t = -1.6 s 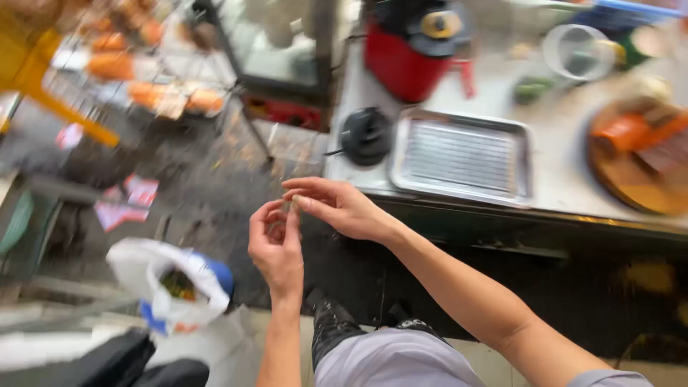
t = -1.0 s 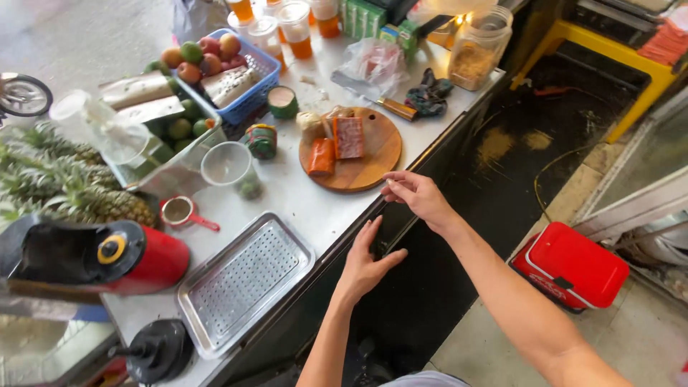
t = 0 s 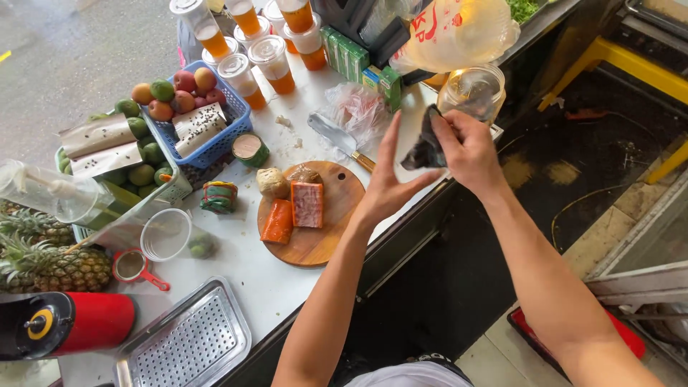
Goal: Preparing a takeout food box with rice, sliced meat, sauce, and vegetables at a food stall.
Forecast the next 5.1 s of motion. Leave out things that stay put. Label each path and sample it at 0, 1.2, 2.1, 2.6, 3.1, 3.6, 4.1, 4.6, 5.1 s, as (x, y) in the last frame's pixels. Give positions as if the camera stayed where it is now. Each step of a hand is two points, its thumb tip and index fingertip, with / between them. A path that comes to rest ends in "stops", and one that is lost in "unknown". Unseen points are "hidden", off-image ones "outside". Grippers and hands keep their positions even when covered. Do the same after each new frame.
dark checkered cloth: (427, 145) (409, 220) (390, 194) (401, 182) (410, 137) (413, 154) stops
left hand: (438, 175)/(397, 113) (433, 179)/(422, 152) (392, 205)/(396, 180) (385, 219)/(388, 217) (346, 257)/(351, 235) (426, 280)/(436, 266) outside (620, 260)/(612, 243) (627, 69)/(616, 67)
right hand: (438, 116)/(437, 130) (444, 193)/(429, 178) (392, 169)/(392, 155) (391, 156)/(390, 167) (398, 121)/(411, 111) (483, 273)/(486, 254) outside outside outside

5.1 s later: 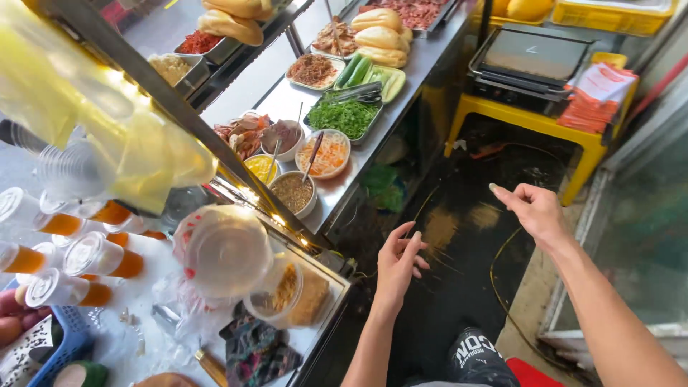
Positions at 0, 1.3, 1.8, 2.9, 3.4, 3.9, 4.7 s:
left hand: (417, 238)/(415, 224) outside unknown
right hand: (496, 192)/(513, 211) outside unknown

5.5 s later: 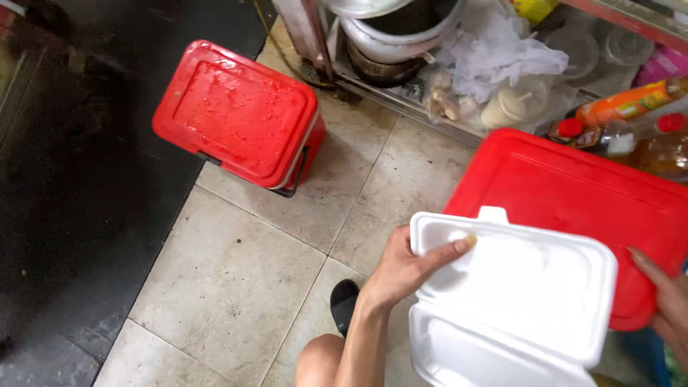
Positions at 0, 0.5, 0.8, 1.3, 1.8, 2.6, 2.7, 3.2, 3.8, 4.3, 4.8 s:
white foam takeout box: (505, 312) (489, 370) (478, 343) (468, 334) (474, 347) (477, 310) (480, 298) (574, 295) (559, 294) (521, 310) (489, 304)
red cooler lid: (570, 210) (339, 154) stops
white plastic rice paddle: hidden (555, 252) (555, 252) (574, 223) (542, 226) (554, 255) (580, 260) (654, 274) (638, 323) (635, 255) (533, 243)
left hand: (468, 252)/(467, 246) (450, 302)/(447, 280) (452, 288)/(435, 270) (441, 279)/(423, 279) (444, 299)/(427, 295) (450, 269)/(449, 258) (454, 259)/(454, 247) (530, 233)/(549, 228) (504, 246)/(523, 237) (473, 279)/(470, 260) (422, 279)/(435, 257)
right hand: (627, 248)/(619, 233) (356, 142)/(350, 135) (518, 206)/(512, 203) (577, 230)/(571, 222) (536, 227)/(532, 229) (549, 255)/(548, 256) (574, 259)/(574, 261) (661, 271)/(644, 267) (648, 319)/(623, 291) (619, 260)/(609, 244) (534, 240)/(530, 240)

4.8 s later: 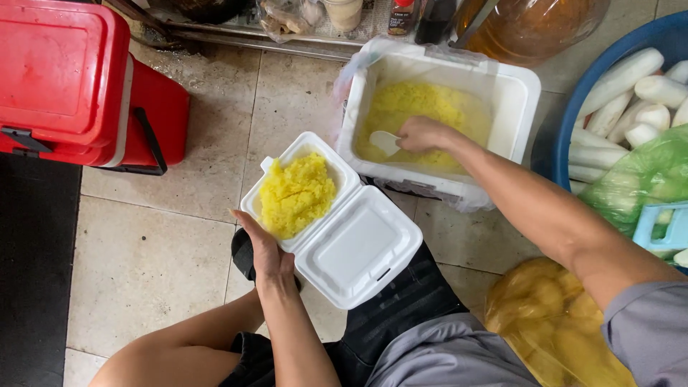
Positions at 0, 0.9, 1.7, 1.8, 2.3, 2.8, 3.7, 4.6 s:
white foam takeout box: (331, 218) (356, 183) (360, 177) (359, 177) (325, 214) (324, 215) (377, 187) (378, 193)
white plastic rice paddle: (390, 143) (384, 109) (350, 148) (350, 129) (413, 98) (389, 112) (370, 124) (388, 113)
left hand: (237, 212)/(270, 187) (264, 174)/(300, 152) (301, 175)/(303, 152) (296, 182)/(302, 156) (221, 218)/(262, 183) (221, 228)/(254, 192) (287, 170)/(326, 147) (267, 180)/(318, 153)
right hand: (402, 141)/(403, 143) (405, 129)/(397, 120) (387, 174)/(361, 131) (387, 165)/(361, 123) (430, 118)/(426, 102) (397, 120)/(393, 124) (416, 149)/(393, 117) (437, 146)/(400, 110)

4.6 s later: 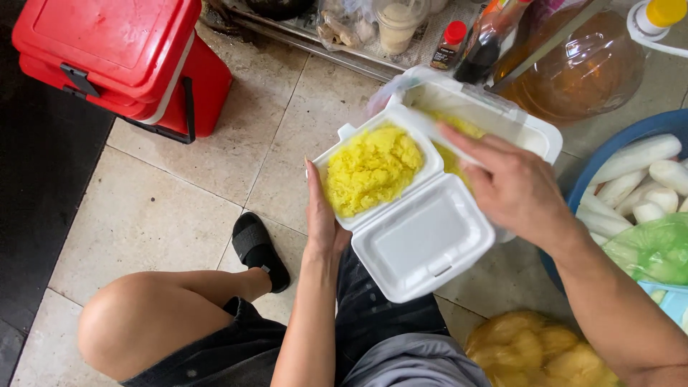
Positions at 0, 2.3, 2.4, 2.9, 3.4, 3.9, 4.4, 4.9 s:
white foam takeout box: (400, 201) (108, 179) (110, 177) outside hidden hidden hidden hidden
red cooler lid: (107, 29) (421, 141) (420, 135) hidden hidden hidden hidden hidden
left hand: (304, 163)/(353, 152) (24, 202)/(138, 180) outside/(95, 133) outside unknown
right hand: (467, 169)/(442, 128) (410, 176)/(431, 150) (397, 167)/(417, 144) outside/(38, 59) unknown

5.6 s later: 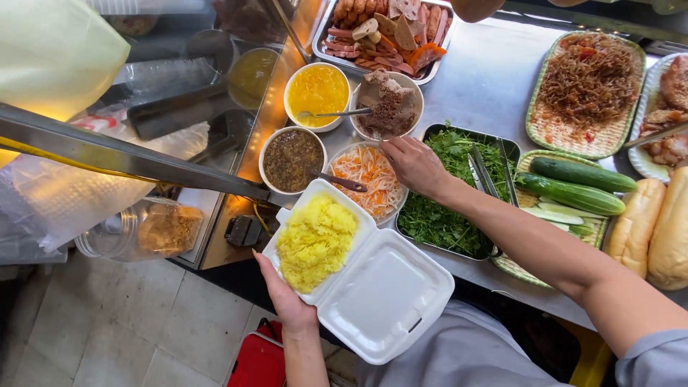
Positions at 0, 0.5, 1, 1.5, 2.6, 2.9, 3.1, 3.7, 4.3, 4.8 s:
white foam takeout box: (355, 269) (346, 254) (338, 251) (343, 234) (376, 179) (369, 187) (365, 196) (364, 183) (352, 194) (327, 222)
long metal spoon: (385, 138) (397, 133) (391, 138) (405, 135) (371, 182) (372, 176) (403, 152) (378, 206) (372, 196) (385, 139)
left hand: (256, 257)/(287, 228) (253, 237)/(286, 211) (246, 235)/(280, 210) (251, 223)/(282, 196) (281, 194)/(316, 156) (273, 206)/(305, 166) (264, 213)/(295, 169) (267, 199)/(298, 163) (252, 212)/(282, 171) (234, 229)/(266, 195)
right hand: (386, 157)/(382, 145) (406, 136)/(403, 132) (398, 153)/(395, 143) (426, 127)/(413, 132) (422, 197)/(413, 185) (417, 192)/(413, 183) (455, 161)/(443, 159) (411, 244)/(401, 234) (422, 186)/(413, 188) (412, 145)/(413, 141)

